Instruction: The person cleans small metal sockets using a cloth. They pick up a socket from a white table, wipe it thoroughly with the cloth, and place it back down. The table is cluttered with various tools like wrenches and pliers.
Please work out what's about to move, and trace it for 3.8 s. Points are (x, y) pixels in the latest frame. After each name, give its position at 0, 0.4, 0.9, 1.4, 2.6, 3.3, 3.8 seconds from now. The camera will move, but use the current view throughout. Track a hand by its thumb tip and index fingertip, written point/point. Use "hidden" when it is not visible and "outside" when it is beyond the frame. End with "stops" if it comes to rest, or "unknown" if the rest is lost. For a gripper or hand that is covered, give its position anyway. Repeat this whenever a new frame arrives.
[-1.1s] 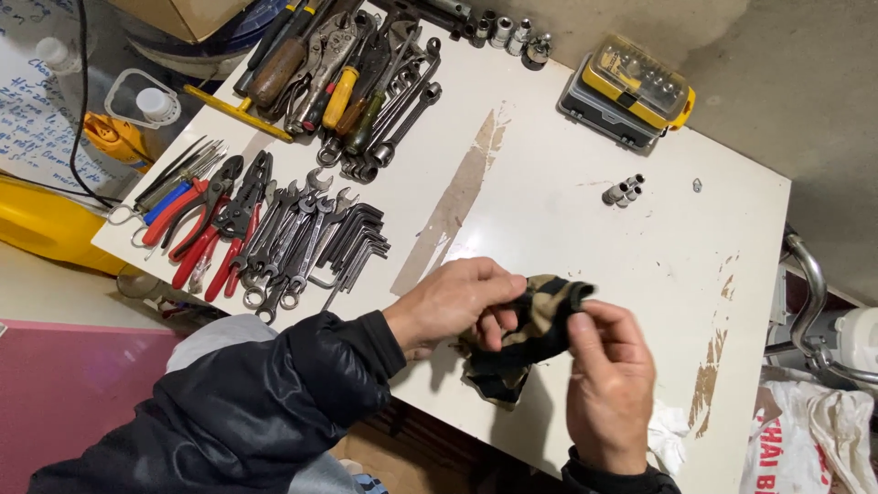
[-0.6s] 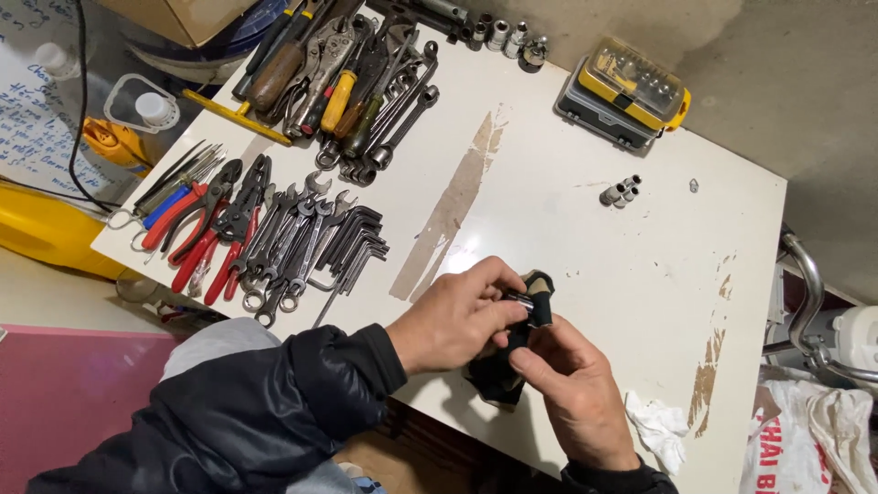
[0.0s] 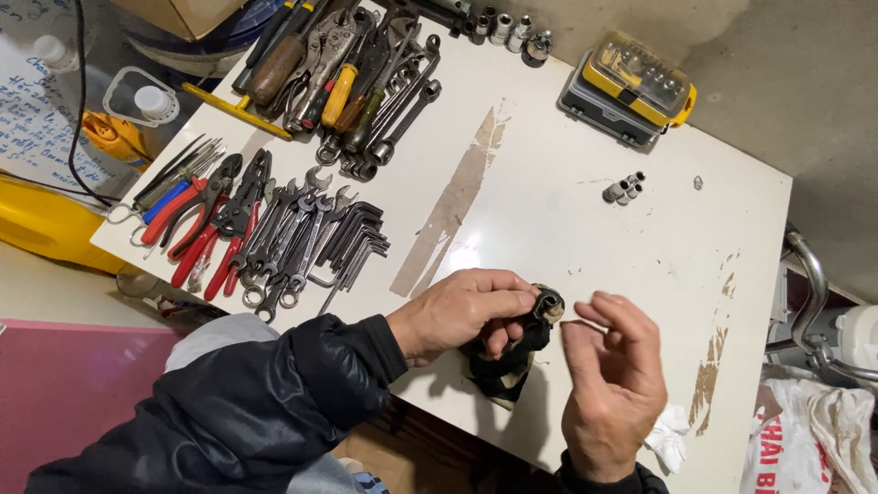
small metal socket: (547, 301) (523, 315) (538, 322) hidden hidden hidden hidden
left hand: (531, 298)/(538, 313) (539, 324)/(550, 309) (543, 336)/(550, 312) (550, 335)/(549, 322) (544, 341)/(539, 325) stops
right hand: (570, 330)/(591, 305) (581, 347)/(586, 301) (601, 356)/(609, 291) (579, 376)/(608, 297) (637, 361)/(605, 283) (627, 373)/(611, 282) (621, 368)/(614, 282)

